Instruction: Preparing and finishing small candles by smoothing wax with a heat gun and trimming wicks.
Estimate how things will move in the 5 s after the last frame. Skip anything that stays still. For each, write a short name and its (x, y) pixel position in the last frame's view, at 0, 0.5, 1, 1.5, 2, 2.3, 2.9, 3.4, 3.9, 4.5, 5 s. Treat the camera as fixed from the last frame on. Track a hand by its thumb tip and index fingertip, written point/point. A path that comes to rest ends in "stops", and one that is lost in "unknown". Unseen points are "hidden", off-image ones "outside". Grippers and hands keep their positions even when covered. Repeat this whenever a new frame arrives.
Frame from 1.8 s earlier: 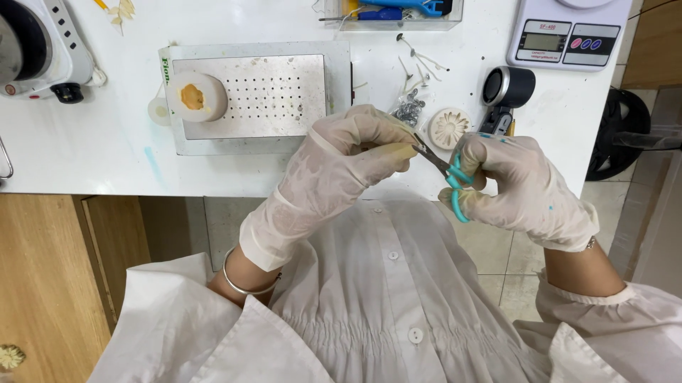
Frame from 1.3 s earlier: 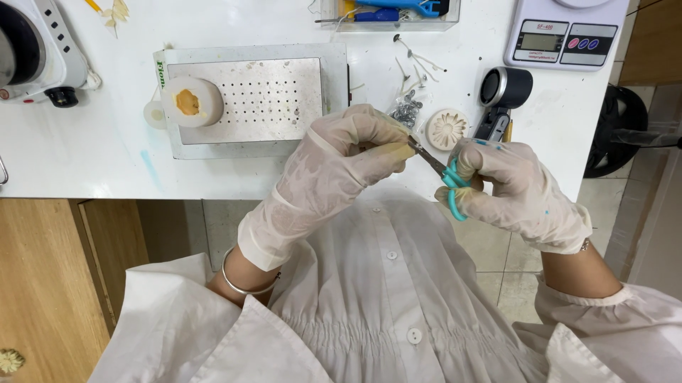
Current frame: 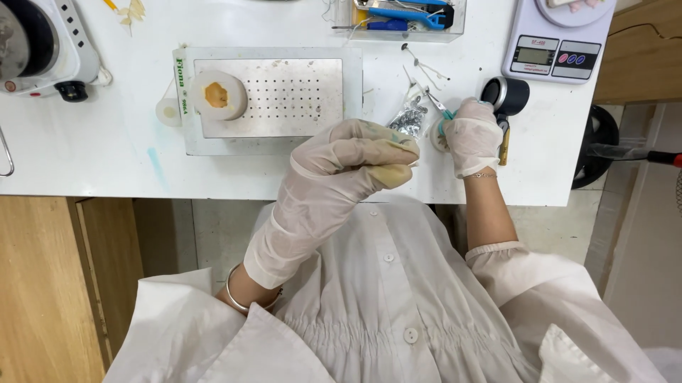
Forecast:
small teal-handled scissors: (443, 113) (447, 116) (390, 109) stops
short white candle wick: (413, 165) (300, 169) hidden hidden hidden hidden hidden hidden hidden hidden hidden
left hand: (401, 177)/(407, 155) (290, 184)/(295, 162) (229, 171)/(234, 155) (156, 150)/(169, 138) (141, 128)/(159, 119) (143, 125)/(163, 121) (118, 108)/(116, 103) (96, 101)/(85, 90) (45, 98)/(25, 80) (42, 100)/(17, 80) (101, 126)/(76, 96)
right hand: (450, 121)/(460, 122) (455, 124)/(463, 125) (226, 167)/(231, 147) (148, 140)/(164, 124) (138, 122)/(144, 111) (141, 126)/(138, 102) (154, 115)/(160, 88) (145, 122)/(150, 103) (62, 103)/(56, 73) (77, 86)/(93, 78) (123, 102)/(138, 70)

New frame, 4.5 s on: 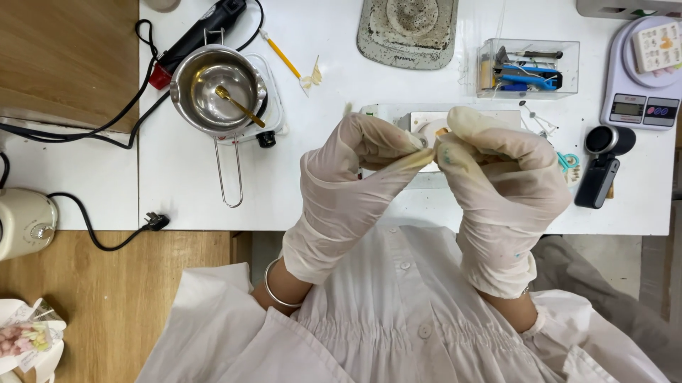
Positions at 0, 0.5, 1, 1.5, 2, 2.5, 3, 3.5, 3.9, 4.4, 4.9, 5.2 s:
round metal wick tab: hidden (412, 158) (419, 150) (415, 144) (420, 155) (418, 155) (419, 154) (415, 155) (413, 165) (416, 174) (400, 190) (414, 212)
short white candle wick: hidden hidden hidden hidden (425, 161) (423, 160) (423, 159) (429, 197) (420, 204) (421, 205) hidden hidden
left hand: (423, 155)/(403, 140) (416, 174)/(393, 151) (409, 160)/(385, 132) (409, 158)/(380, 143) (416, 163)/(384, 162) (412, 166)/(384, 162) (409, 172)/(383, 170) (393, 182)/(392, 177) (382, 192)/(397, 179) (399, 210)/(378, 152) (398, 220)/(401, 181) (416, 232)/(415, 204)
right hand: (451, 145)/(479, 139) (428, 155)/(437, 131) (433, 138)/(452, 116) (435, 162)/(477, 157) (431, 169)/(481, 159) (429, 164)/(477, 156) (431, 162)/(477, 161) (434, 165)/(464, 131) (422, 171)/(442, 135) (418, 179)/(437, 147) (412, 199)/(455, 173) (426, 226)/(467, 192)

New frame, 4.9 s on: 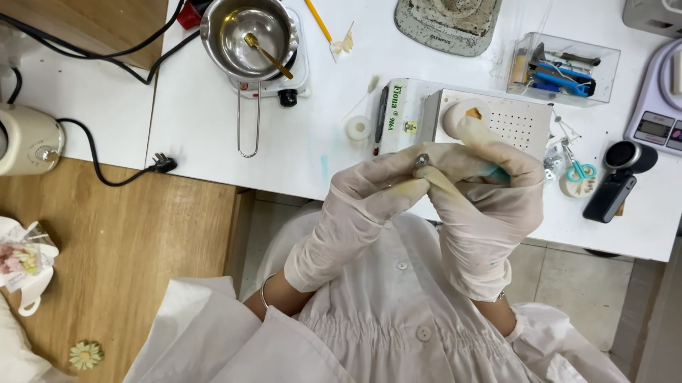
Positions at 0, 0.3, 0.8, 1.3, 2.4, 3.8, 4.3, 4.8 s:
round metal wick tab: (422, 161) (432, 185) (471, 220) (497, 234) hidden hidden hidden (215, 106)
long gold spoon: (269, 56) (269, 56) (269, 56) (269, 56) (269, 56) (300, 61) (302, 62) (297, 54)
steel melting pot with wire handle: (248, 36) (248, 36) (248, 36) (248, 36) (248, 36) (293, 68) (275, 65) (218, 29)
left hand: (414, 190)/(423, 153) (429, 206)/(433, 179) (474, 233)/(467, 209) (500, 246)/(490, 231) (260, 117)/(260, 106) (290, 166)/(289, 155) (285, 165)/(284, 158) (217, 109)/(206, 103)
right hand: (433, 172)/(484, 151) (442, 201)/(493, 171) (486, 234)/(520, 189) (511, 250)/(537, 200) (320, 161)/(318, 136) (323, 62)/(319, 64) (344, 59)/(333, 65) (348, 47)/(330, 53)

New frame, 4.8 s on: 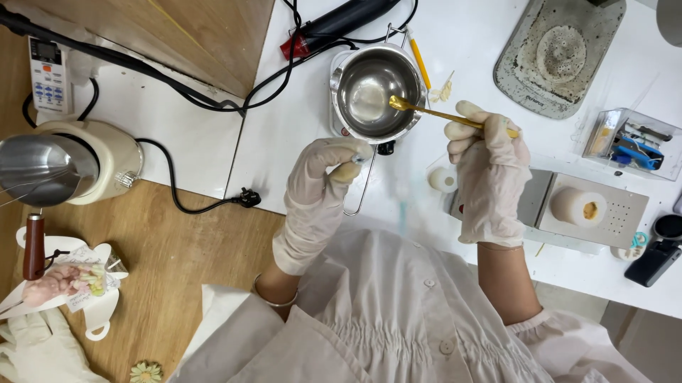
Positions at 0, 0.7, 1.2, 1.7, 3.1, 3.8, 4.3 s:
round metal wick tab: (358, 159) (410, 136) (410, 134) (409, 128) (408, 131) (448, 154) (591, 232)
long gold spoon: (450, 117) (513, 149) (513, 150) (515, 152) (458, 116) (403, 94) (403, 94)
black handheld blower fan: (661, 249) (661, 249) (661, 249) (661, 249) (661, 249) (661, 249) (625, 222)
left hand: (358, 161)/(351, 155) (404, 135)/(393, 128) (401, 144)/(398, 125) (398, 138)/(392, 127) (396, 140)/(394, 128) (443, 156)/(446, 150) (588, 232)/(595, 228)
right hand: (498, 115)/(465, 110) (604, 159)/(551, 163) (615, 162)/(566, 168) (614, 179)/(556, 172) (497, 123)/(474, 114) (479, 188)/(463, 174) (619, 239)/(637, 245)

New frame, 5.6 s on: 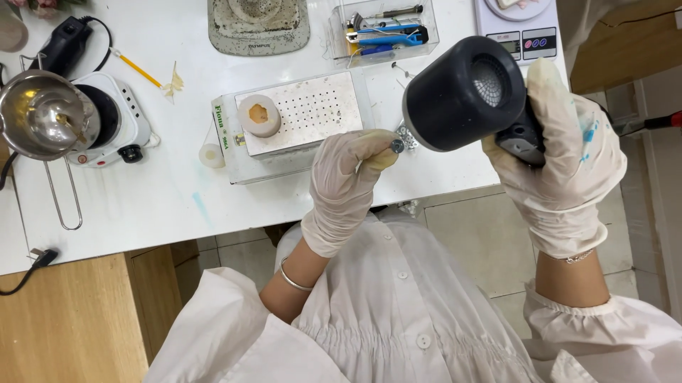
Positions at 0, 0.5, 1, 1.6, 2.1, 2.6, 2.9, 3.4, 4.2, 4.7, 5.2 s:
black handheld blower fan: (488, 106) (469, 115) (469, 121) (479, 120) (473, 120) stops
right hand: (500, 120)/(542, 78) (480, 129)/(526, 78) (481, 131)/(524, 90) (488, 132)/(535, 95) (482, 137)/(525, 97) (484, 136)/(522, 97) (484, 140)/(520, 97) (489, 144)/(522, 96) (487, 140)/(529, 100) (487, 137)/(526, 95) (491, 139)/(525, 91)

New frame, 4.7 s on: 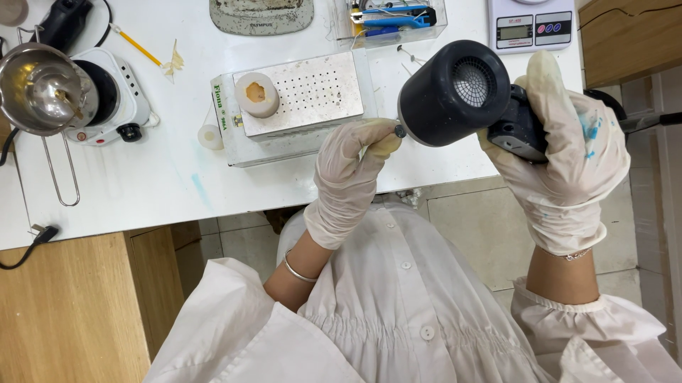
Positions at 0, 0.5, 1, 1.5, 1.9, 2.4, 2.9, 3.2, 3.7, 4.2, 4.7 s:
black handheld blower fan: (480, 105) (479, 105) (477, 104) (478, 102) (482, 98) (483, 90) (485, 89) (483, 92) (487, 97) (484, 109) (488, 108)
left hand: (395, 139)/(389, 130) (399, 140)/(391, 130) (397, 141)/(392, 129) (400, 140)/(392, 131) (400, 140)/(394, 130) (394, 131)/(403, 126) (399, 138)/(400, 121) (401, 141)/(392, 120) (406, 142)/(385, 99) (406, 139)/(386, 100) (404, 138)/(376, 100)
right hand: (495, 121)/(538, 74) (499, 124)/(537, 69) (492, 120)/(536, 68) (493, 119)/(538, 66) (503, 124)/(541, 68) (498, 114)/(541, 64) (506, 116)/(546, 67) (499, 116)/(542, 66) (495, 117)/(541, 74) (485, 131)/(535, 92) (488, 129)/(535, 95)

